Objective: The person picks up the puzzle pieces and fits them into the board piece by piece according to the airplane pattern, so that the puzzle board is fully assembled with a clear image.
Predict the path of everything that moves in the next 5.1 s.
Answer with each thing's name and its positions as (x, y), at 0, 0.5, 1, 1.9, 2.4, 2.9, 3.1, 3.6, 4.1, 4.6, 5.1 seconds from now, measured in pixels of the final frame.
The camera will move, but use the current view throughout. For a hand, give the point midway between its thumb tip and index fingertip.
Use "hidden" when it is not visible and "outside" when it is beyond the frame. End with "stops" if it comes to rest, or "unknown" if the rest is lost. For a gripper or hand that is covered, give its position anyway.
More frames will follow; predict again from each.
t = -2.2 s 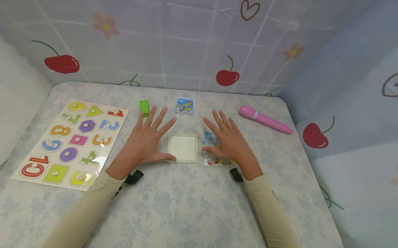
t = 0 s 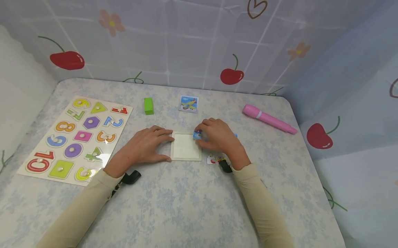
blue sky corner puzzle piece: (198, 136) (187, 137) (180, 137) stops
blue sky edge puzzle piece: hidden (223, 135) (223, 135) (223, 135) (223, 135) (223, 135) (223, 135) (223, 136) (221, 135) (215, 135) (207, 133)
right hand: (199, 136) (189, 138) (181, 139) (183, 136) (200, 132) (215, 132) (219, 132) (224, 136) (223, 136) (218, 137) (210, 135)

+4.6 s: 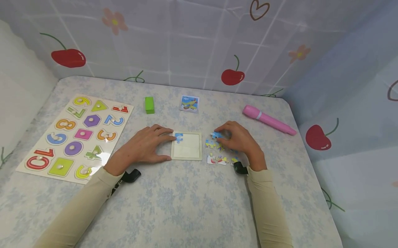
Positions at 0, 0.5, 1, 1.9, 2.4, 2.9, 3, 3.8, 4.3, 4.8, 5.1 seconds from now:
blue sky edge puzzle piece: (216, 135) (208, 133) (200, 133) (190, 136) stops
right hand: (218, 137) (210, 135) (202, 135) (191, 137) (189, 138) (189, 139) (189, 139) (210, 133) (220, 133) (229, 133) (234, 135)

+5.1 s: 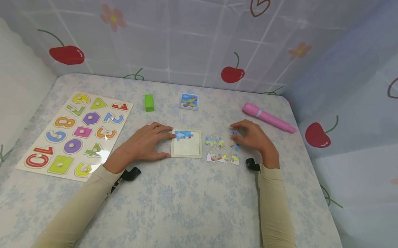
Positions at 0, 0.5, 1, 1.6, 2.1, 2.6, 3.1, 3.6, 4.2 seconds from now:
airplane tail corner puzzle piece: (234, 134) (234, 134) (234, 134) (230, 133) (220, 131) (209, 130) (201, 131) (197, 134) (195, 135)
right hand: (233, 133) (235, 136) (235, 136) (231, 135) (220, 133) (210, 132) (202, 133) (197, 136) (195, 138)

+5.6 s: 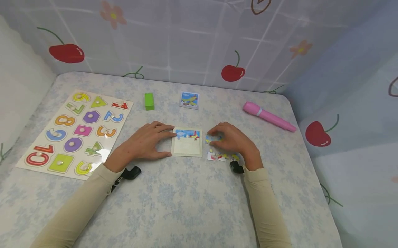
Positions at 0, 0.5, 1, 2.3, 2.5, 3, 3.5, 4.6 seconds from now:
blue and yellow edge puzzle piece: (210, 140) (210, 140) (208, 139) (188, 138) (185, 139) (180, 140) stops
right hand: (212, 140) (211, 141) (210, 140) (190, 139) (187, 141) (183, 142) (180, 142) (188, 138)

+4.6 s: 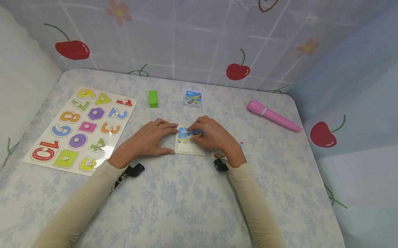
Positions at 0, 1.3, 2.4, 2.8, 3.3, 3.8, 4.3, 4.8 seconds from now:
yellow airplane body puzzle piece: (225, 138) (225, 138) (225, 141) (224, 139) (220, 137) (215, 134) (206, 134) (200, 136)
right hand: (192, 136) (219, 137) (225, 143) (224, 142) (221, 140) (216, 137) (206, 137) (200, 138)

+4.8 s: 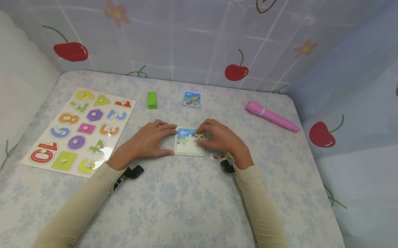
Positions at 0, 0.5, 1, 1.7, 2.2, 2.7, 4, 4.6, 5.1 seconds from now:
yellow airplane body puzzle piece: (199, 137) (194, 139) (190, 140) stops
right hand: (199, 139) (194, 141) (190, 142) (190, 143) (198, 138) (211, 135) (237, 142) (238, 145) (233, 141)

